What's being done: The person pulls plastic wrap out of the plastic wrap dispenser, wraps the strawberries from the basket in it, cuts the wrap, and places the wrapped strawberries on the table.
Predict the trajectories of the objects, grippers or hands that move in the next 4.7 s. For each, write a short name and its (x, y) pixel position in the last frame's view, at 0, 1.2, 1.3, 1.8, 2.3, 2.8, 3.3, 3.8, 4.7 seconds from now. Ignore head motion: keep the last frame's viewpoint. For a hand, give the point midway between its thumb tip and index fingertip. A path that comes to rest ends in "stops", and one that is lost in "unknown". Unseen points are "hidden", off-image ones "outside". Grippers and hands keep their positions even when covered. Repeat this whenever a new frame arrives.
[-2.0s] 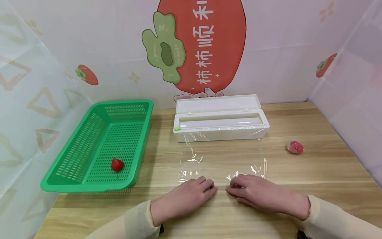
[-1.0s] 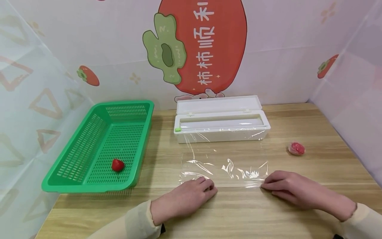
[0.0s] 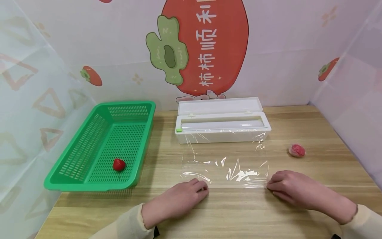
red strawberry: (119, 165) (119, 165) (119, 165) (119, 165) (119, 165) (120, 158) (124, 136) (148, 128) (193, 147)
left hand: (200, 195) (124, 153) (123, 156) (118, 161) (116, 165) (120, 161) (126, 139) (150, 130) (198, 150)

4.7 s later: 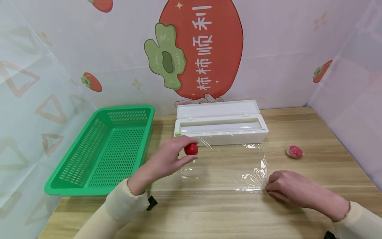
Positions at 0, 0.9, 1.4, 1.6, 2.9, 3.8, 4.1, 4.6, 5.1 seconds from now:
red strawberry: (191, 149) (214, 164) (223, 173) (223, 175) (227, 177) stops
left hand: (195, 152) (217, 168) (224, 178) (225, 180) (228, 181) stops
right hand: (268, 195) (267, 194) (267, 193) (267, 194) (268, 194) (244, 193) (236, 194) (235, 187) (232, 188)

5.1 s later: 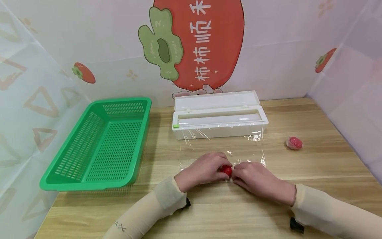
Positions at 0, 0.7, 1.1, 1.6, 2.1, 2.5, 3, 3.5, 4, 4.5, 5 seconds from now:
left hand: (228, 175) (228, 174) (228, 179) (228, 175) (227, 174) (229, 173) (227, 171) (226, 172) (226, 168) (223, 166) (201, 169)
right hand: (232, 181) (231, 175) (230, 173) (230, 171) (231, 170) (240, 176) (258, 173) (260, 164) (227, 171) (222, 168) (222, 167)

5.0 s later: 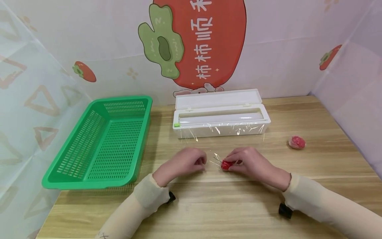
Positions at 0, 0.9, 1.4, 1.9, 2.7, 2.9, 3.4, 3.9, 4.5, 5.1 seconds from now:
red strawberry: (227, 165) (226, 163) (226, 162) (227, 160) (227, 157) (227, 156) (227, 154) (226, 150) (226, 147) (225, 144)
clear plastic wrap sheet: (223, 150) (223, 146) (223, 144) (224, 145) (223, 142) (223, 141) (223, 140) stops
left hand: (202, 168) (222, 169) (226, 168) (225, 164) (223, 158) (224, 157) (223, 157) (223, 153) (223, 149) (221, 144)
right hand: (223, 166) (223, 165) (224, 163) (231, 159) (224, 160) (224, 158) (225, 155) (227, 152) (227, 150) (222, 146)

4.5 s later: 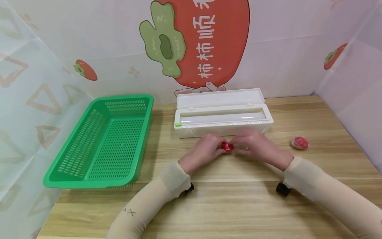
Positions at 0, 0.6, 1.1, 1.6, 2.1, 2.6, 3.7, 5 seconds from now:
left hand: (225, 149) (223, 143) (221, 144) (221, 142) (226, 144) (225, 144) (215, 144) (178, 140)
right hand: (229, 150) (224, 146) (223, 143) (223, 143) (225, 143) (226, 143) (225, 145) (221, 145)

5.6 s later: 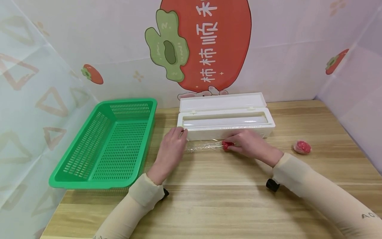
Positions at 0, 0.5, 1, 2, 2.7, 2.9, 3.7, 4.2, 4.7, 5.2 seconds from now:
green cutter slider: (182, 127) (182, 127) (182, 127) (181, 129) (194, 128) (202, 128) (253, 125) (270, 124) stops
right hand: (223, 148) (223, 145) (200, 132) (177, 130) (193, 128) (201, 129) (253, 126) (270, 126) (270, 124) (263, 126)

